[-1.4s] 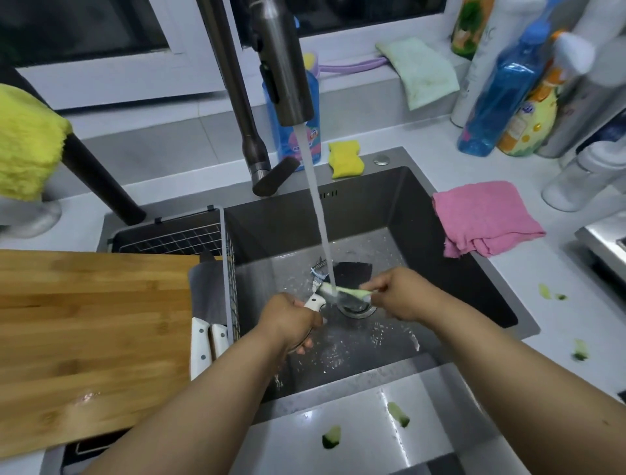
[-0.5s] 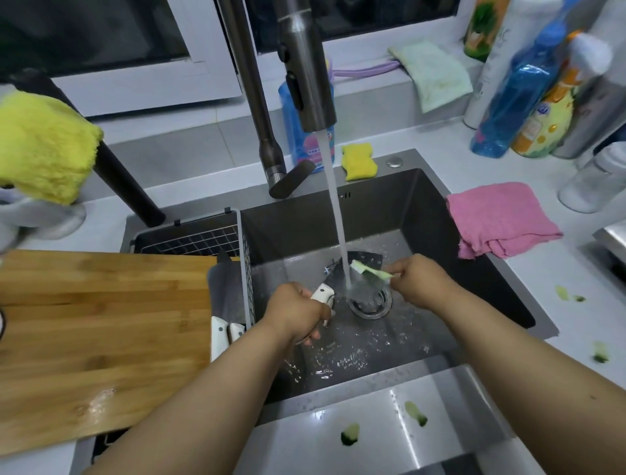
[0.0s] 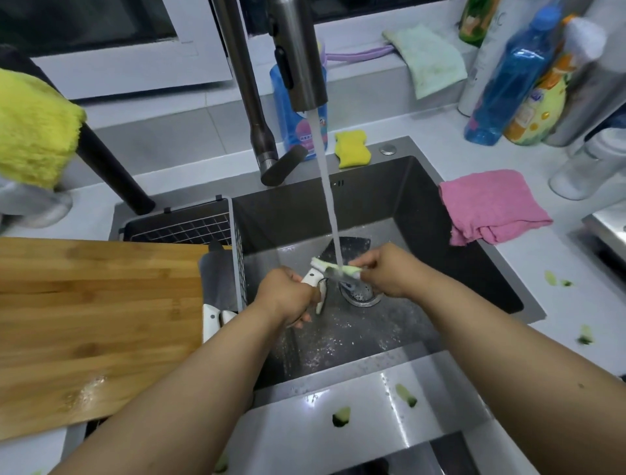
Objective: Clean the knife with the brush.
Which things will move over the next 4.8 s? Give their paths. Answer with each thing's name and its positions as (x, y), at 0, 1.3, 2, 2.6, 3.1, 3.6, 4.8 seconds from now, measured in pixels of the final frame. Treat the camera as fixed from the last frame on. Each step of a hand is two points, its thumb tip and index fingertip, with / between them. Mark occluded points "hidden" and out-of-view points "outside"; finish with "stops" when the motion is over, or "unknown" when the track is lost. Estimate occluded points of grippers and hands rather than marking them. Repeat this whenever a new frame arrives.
white-handled cleaver: (327, 268) (335, 278) (336, 277) (330, 279) (335, 279) (328, 285) (314, 280)
light green toothbrush: (347, 270) (370, 261) (358, 267) (386, 262) (374, 273) (382, 271) (352, 283)
left hand: (317, 298)/(305, 286) (340, 307)/(345, 305) (341, 314)/(346, 307) (332, 310)/(335, 304) (327, 309)/(330, 303) (321, 325)/(314, 298) (304, 289)/(318, 293)
right hand: (357, 273)/(348, 269) (373, 266)/(366, 253) (369, 274)/(358, 263) (390, 268)/(380, 257) (378, 279)/(369, 268) (387, 277)/(379, 267) (356, 289)/(347, 280)

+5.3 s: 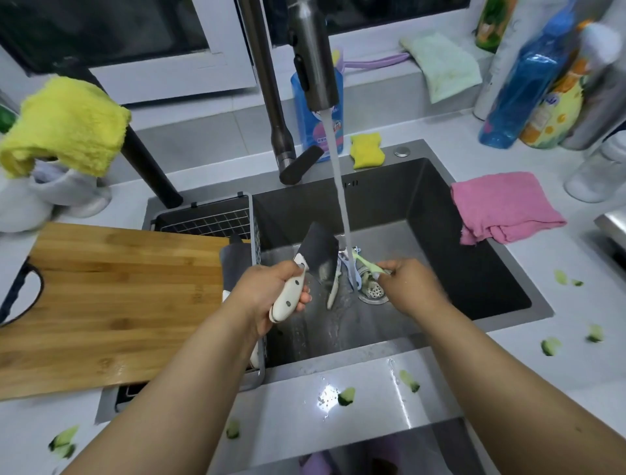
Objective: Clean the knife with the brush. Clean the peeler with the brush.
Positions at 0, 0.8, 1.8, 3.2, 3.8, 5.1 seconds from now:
white-handled cleaver: (303, 264) (216, 259) (220, 281) stops
light green toothbrush: (376, 268) (347, 256) (344, 262) (378, 266) (379, 262) (388, 275)
left hand: (303, 270)/(308, 280) (207, 273)/(211, 274) (217, 289)/(210, 290) (337, 273)/(332, 278) (339, 287)/(331, 291) (341, 290)/(327, 283)
right hand: (378, 272)/(371, 272) (353, 260)/(345, 257) (348, 267)/(343, 262) (382, 268)/(380, 268) (383, 261)/(383, 265) (390, 284)/(382, 275)

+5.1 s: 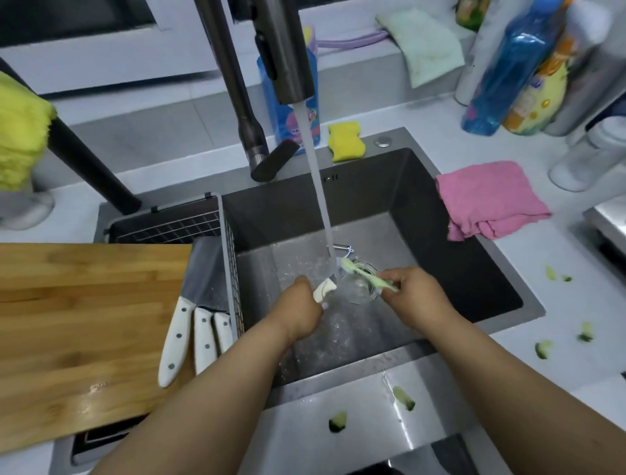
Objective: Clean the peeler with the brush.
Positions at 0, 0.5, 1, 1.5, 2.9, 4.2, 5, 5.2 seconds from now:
light green toothbrush: (376, 280) (374, 283) (379, 289) (369, 295) (366, 288) (327, 274) (366, 254) (366, 251)
small cream-handled paring knife: (325, 288) (328, 294) (329, 293) (323, 302) (320, 288) (171, 295) hidden hidden
left hand: (326, 298)/(310, 291) (314, 297)/(327, 305) (314, 299)/(330, 307) (307, 309)/(323, 315) (312, 291)/(313, 301) (130, 299)/(144, 307) (334, 264)/(335, 263) (331, 274)/(339, 273)
right hand: (378, 290)/(369, 280) (378, 290)/(373, 279) (382, 296)/(375, 286) (375, 303)/(366, 294) (366, 293)/(358, 287) (334, 282)/(325, 280) (373, 262)/(372, 254) (372, 257)/(372, 252)

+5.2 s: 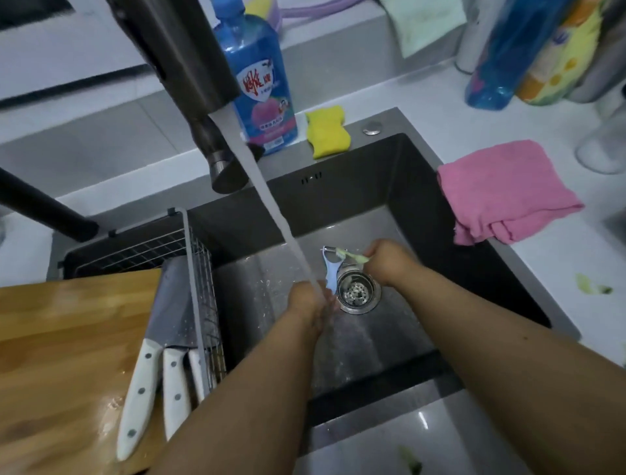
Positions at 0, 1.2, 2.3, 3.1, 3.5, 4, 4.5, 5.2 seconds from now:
light green toothbrush: (360, 259) (340, 296) (363, 293) (344, 296) (338, 310) (341, 312) (345, 306) (361, 289)
light blue peeler: (332, 269) (315, 302) (304, 296) (297, 288) (293, 293) (300, 292) (301, 292) (292, 284)
left hand: (322, 289)/(330, 289) (308, 312)/(314, 312) (297, 311)/(295, 323) (288, 304)/(288, 310) (252, 281)/(288, 308) (303, 314)/(293, 312) (280, 298)/(307, 310) (269, 290)/(295, 300)
right hand: (368, 266)/(368, 259) (352, 293)/(347, 291) (373, 300)/(362, 284) (357, 307)/(348, 291) (349, 323)/(339, 307) (352, 321)/(344, 308) (355, 318)/(347, 305) (371, 297)/(364, 282)

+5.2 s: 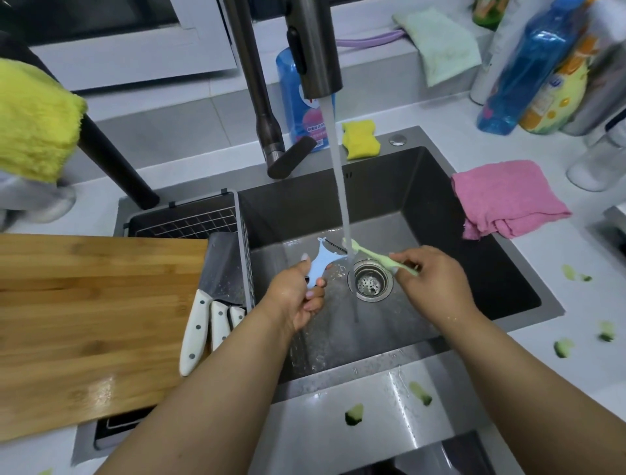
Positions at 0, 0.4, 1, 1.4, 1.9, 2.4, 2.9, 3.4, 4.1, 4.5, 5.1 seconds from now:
light green toothbrush: (386, 261) (374, 247) (368, 245) (367, 245) (365, 257) (386, 254) (341, 250) (335, 252) (390, 234) (433, 165) (453, 145)
light blue peeler: (322, 261) (320, 263) (317, 258) (327, 254) (339, 254) (332, 249) (246, 244) (187, 294) stops
left hand: (308, 258)/(329, 267) (310, 264)/(321, 267) (307, 267)/(317, 261) (317, 260)/(328, 255) (332, 251)/(342, 251) (325, 251)/(334, 250) (231, 244)/(241, 266) (173, 310)/(176, 312) (360, 234)/(365, 224) (351, 215)/(355, 207) (339, 185)/(347, 180)
right hand: (395, 267)/(389, 255) (385, 254)/(379, 244) (379, 251)/(373, 243) (380, 251)/(373, 245) (381, 265)/(375, 252) (395, 260)/(391, 248) (351, 253)/(345, 250) (347, 254)/(346, 257) (398, 247)/(394, 237) (436, 171)/(443, 171) (462, 157)/(474, 156)

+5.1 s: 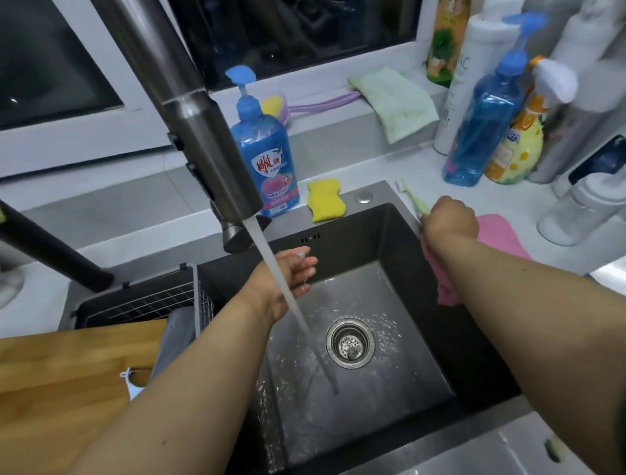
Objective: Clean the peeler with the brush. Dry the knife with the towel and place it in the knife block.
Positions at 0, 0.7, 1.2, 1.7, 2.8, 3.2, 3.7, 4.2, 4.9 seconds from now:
white-handled cleaver: (173, 345) (173, 345) (173, 345) (173, 345) (173, 345) (173, 345) (173, 345) (187, 367) (164, 356)
fluffy yellow towel: outside outside outside outside outside (75, 285) (171, 317) (239, 352) (223, 339)
left hand: (301, 258)/(310, 250) (229, 224)/(258, 228) (259, 266)/(260, 273) (236, 293)/(231, 296) outside outside outside/(94, 307) (152, 415)/(144, 409) (116, 409)/(119, 425)
right hand: (429, 215)/(441, 212) (265, 233)/(253, 229) (274, 275)/(272, 269) (261, 316)/(275, 281) (7, 284)/(24, 291) (64, 234)/outside (190, 281)/(121, 293) (263, 329)/(223, 326) (232, 309)/(202, 314)

